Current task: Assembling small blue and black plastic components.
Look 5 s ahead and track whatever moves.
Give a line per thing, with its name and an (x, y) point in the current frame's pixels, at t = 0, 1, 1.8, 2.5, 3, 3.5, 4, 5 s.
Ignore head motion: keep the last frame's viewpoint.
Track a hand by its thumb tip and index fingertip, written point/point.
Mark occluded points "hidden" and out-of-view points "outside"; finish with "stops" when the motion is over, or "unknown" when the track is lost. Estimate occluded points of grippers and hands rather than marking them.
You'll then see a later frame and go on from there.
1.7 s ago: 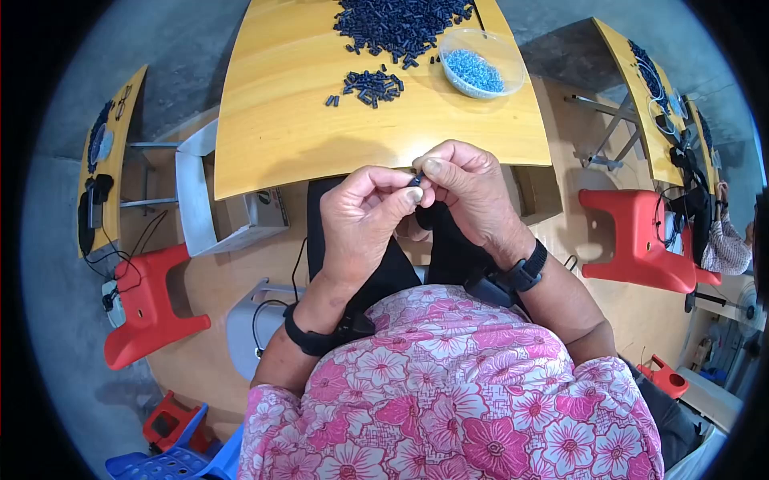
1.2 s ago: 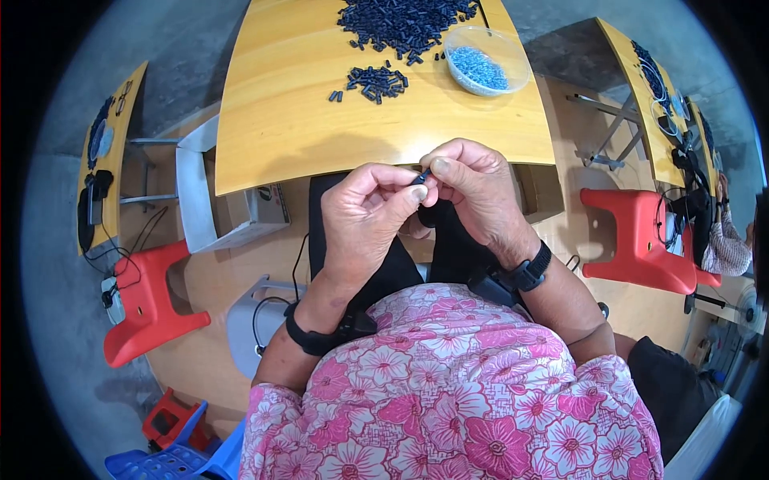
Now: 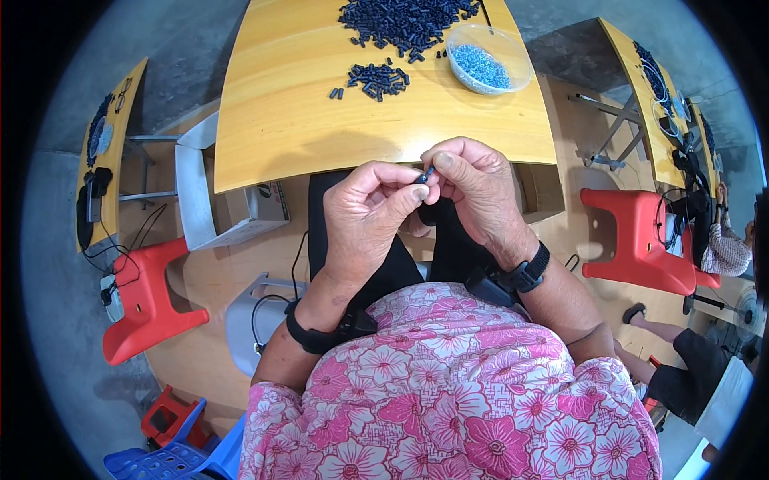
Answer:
right hand: (437, 156)/(428, 161) (433, 155)/(427, 160) (431, 154)/(431, 162) (425, 159)/(424, 169) (438, 160)/(426, 172) (435, 161)/(425, 190) (432, 174)/(419, 186) (430, 168)/(424, 176)

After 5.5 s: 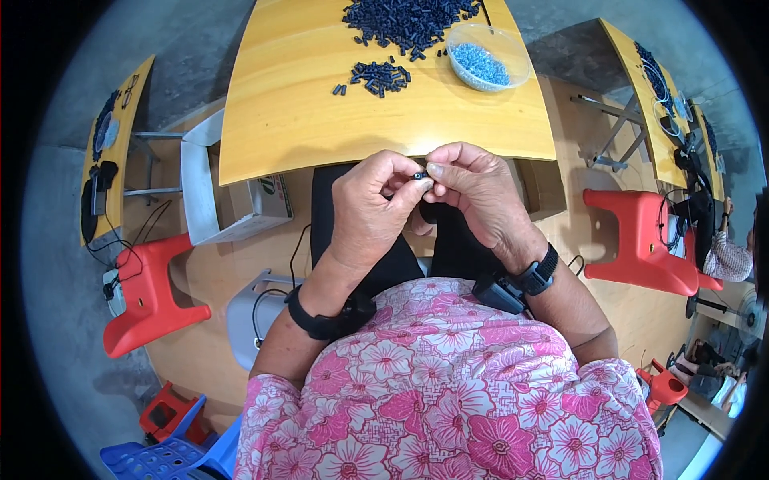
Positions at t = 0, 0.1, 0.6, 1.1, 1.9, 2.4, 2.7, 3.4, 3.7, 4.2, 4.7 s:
right hand: (436, 164)/(431, 163) (438, 161)/(432, 161) (441, 161)/(436, 166) (439, 160)/(434, 164) (438, 162)/(432, 166) (436, 173)/(438, 173) (432, 168)/(429, 172) (428, 163)/(414, 163) (428, 163)/(418, 164) (427, 161)/(422, 168) (428, 169)/(423, 173)

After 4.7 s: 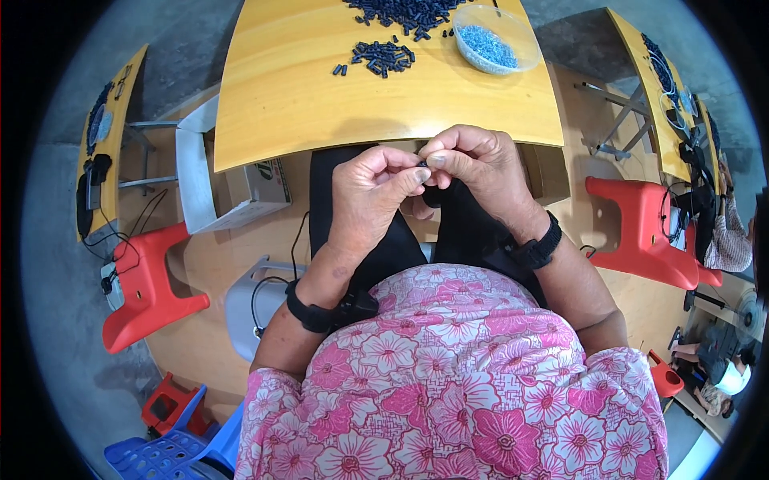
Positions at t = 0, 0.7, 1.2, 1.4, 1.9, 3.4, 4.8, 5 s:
right hand: (434, 152)/(428, 157) (432, 147)/(421, 152) (436, 144)/(419, 148) (435, 144)/(411, 150) (439, 145)/(411, 145) (431, 155)/(408, 151) (433, 158)/(418, 168) (429, 160)/(417, 166)

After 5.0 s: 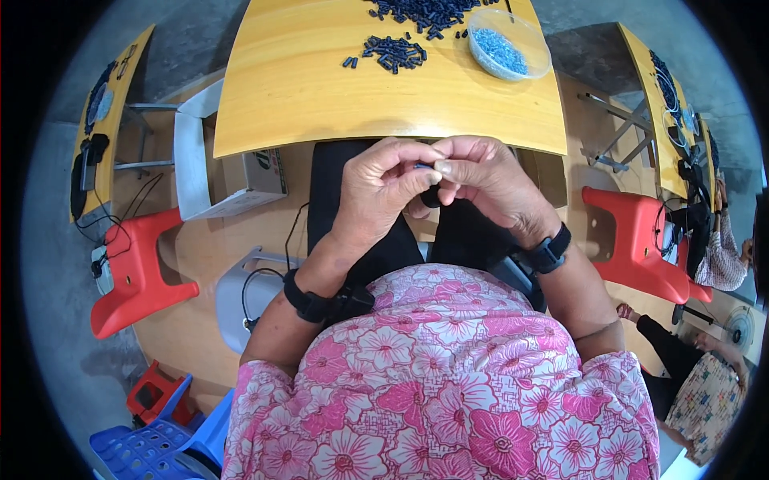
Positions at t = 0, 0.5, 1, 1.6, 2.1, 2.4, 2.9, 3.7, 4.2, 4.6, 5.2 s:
dark blue plastic sleeve: (424, 166) (430, 146) (423, 172) (419, 172) (431, 178) (439, 179) (448, 170) (440, 166) (447, 174) stops
left hand: (438, 177)/(440, 157) (434, 151)/(441, 141) (434, 180)/(442, 164) (424, 180)/(433, 156) (431, 186)/(451, 157) (443, 186)/(457, 152) (446, 179)/(443, 160) (435, 175)/(438, 157) (439, 181)/(442, 163) (439, 184)/(438, 169) (437, 181)/(433, 173)
right hand: (439, 161)/(424, 165) (443, 147)/(437, 150) (468, 166)/(459, 155) (451, 181)/(441, 171) (444, 177)/(435, 176) (451, 178)/(440, 172) (462, 176)/(448, 163) (474, 155)/(468, 146) (471, 155)/(464, 144) (468, 159)/(460, 147) (463, 161)/(459, 151)

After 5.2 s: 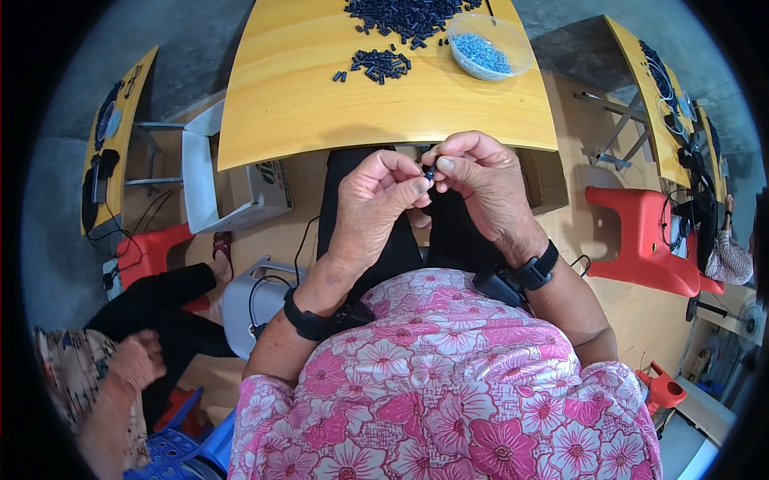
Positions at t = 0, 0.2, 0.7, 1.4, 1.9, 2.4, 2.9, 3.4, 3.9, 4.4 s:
right hand: (444, 159)/(439, 150) (443, 158)/(440, 151) (435, 165)/(432, 153) (441, 158)/(431, 144) (450, 144)/(431, 139) (435, 171)/(424, 162) (435, 175)/(430, 163) stops

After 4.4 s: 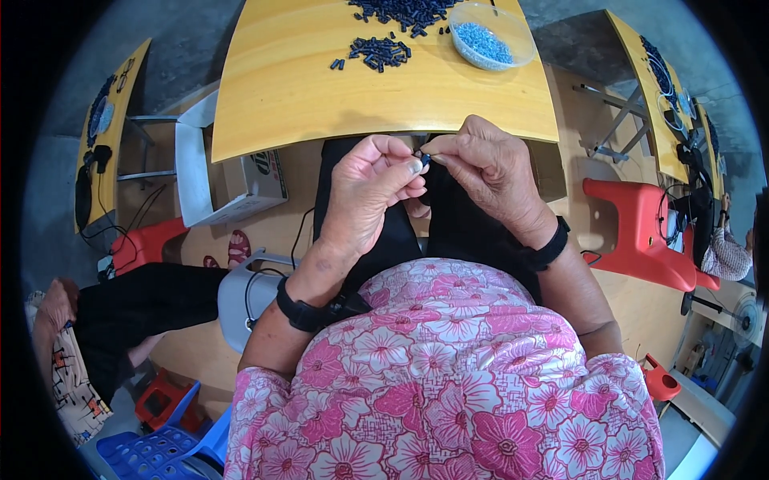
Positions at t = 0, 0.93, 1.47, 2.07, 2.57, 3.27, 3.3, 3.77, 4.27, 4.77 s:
dark blue plastic sleeve: (424, 160) (414, 160) (416, 156) (412, 150) (393, 155) (379, 156) (379, 156) (389, 154) hidden hidden
tiny light blue insert: (428, 157) (437, 136) (434, 137) (425, 142) (421, 142) (412, 148) (412, 148) (408, 144) hidden hidden
left hand: (411, 162)/(407, 153) (402, 162)/(403, 151) (403, 162)/(405, 144) (404, 155)/(415, 135) (388, 149)/(406, 140) (412, 157)/(411, 147) (411, 157)/(410, 147) (404, 153)/(410, 146) (415, 164)/(425, 156) (409, 165)/(429, 160)
right hand: (442, 162)/(436, 147) (454, 136)/(454, 129) (442, 141)/(428, 144) (434, 145)/(425, 150) (432, 144)/(424, 150) (423, 149)/(420, 157) (423, 149)/(420, 157) (429, 143)/(425, 146) (431, 162)/(416, 151) (434, 170)/(429, 162)

